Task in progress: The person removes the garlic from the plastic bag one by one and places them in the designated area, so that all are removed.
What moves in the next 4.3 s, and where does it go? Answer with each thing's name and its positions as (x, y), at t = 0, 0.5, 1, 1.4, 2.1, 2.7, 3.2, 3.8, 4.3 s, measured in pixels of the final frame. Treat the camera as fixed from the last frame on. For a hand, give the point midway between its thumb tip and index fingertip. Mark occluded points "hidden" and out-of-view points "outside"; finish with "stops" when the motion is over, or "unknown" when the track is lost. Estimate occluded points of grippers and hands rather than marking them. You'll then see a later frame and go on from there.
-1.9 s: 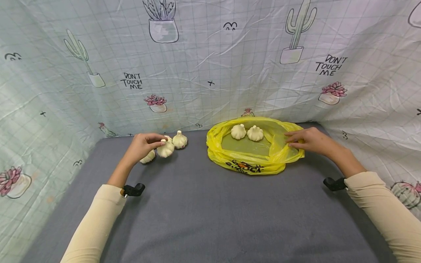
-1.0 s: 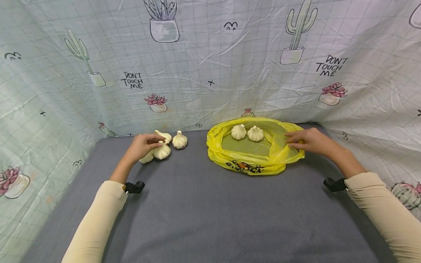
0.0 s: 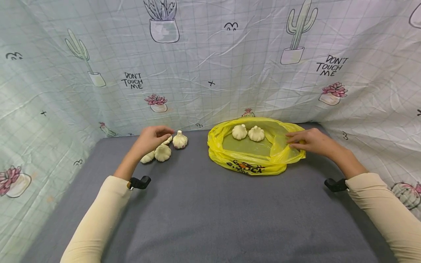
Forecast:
white garlic bulb: (239, 132) (239, 132) (239, 132) (239, 132) (240, 132) (239, 133) (240, 133) (237, 133) (230, 134)
left hand: (171, 135) (197, 131) (225, 128) (239, 127) (245, 127) (242, 127) (244, 127) (240, 127) (233, 128)

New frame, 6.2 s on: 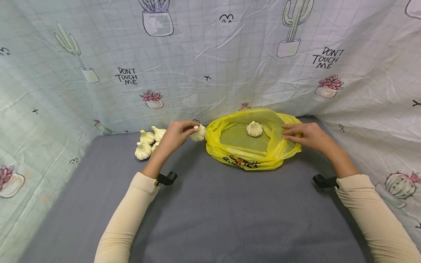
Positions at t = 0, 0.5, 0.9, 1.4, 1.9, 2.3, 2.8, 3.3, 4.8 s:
white garlic bulb: (198, 133) (194, 135) (191, 136) (186, 139) (183, 140) (181, 141) (179, 144) (177, 145) (174, 144)
left hand: (198, 127) (194, 130) (190, 131) (185, 134) (182, 136) (180, 136) (177, 138) (176, 138) (173, 136)

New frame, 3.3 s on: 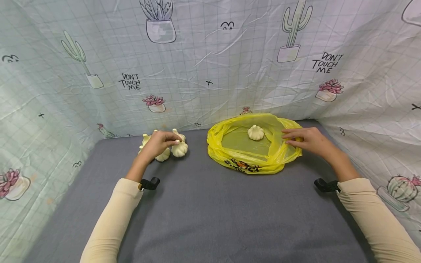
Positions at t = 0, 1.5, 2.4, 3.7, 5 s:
left hand: (178, 142) (175, 140) (209, 127) (255, 126) (259, 129)

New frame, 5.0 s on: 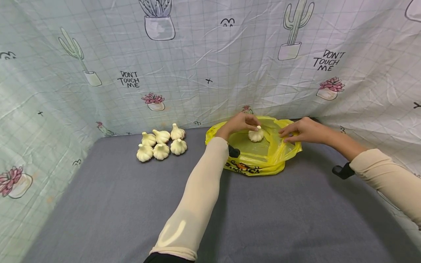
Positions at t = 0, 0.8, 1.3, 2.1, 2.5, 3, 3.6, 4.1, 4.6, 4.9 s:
white garlic bulb: (256, 134) (256, 135) (257, 136) (256, 136) (255, 135) (251, 128) (246, 125) (242, 126) (236, 123) (229, 124)
left hand: (259, 128) (263, 128) (263, 129) (261, 129) (261, 128) (256, 121) (251, 116) (247, 116) (239, 114) (233, 115)

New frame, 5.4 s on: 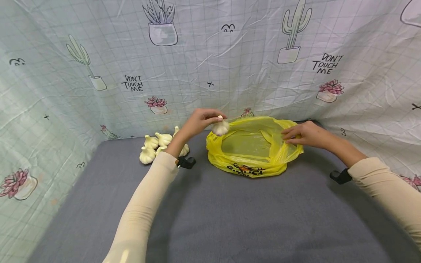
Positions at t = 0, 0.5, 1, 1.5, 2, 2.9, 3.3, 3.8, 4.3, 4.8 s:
white garlic bulb: (220, 127) (212, 129) (203, 131) (192, 136) (181, 141) (158, 152) (147, 156) (144, 162) (140, 165) (140, 168)
left hand: (223, 118) (214, 121) (204, 123) (192, 129) (182, 134) (157, 145) (146, 149) (138, 155) (134, 158) (136, 161)

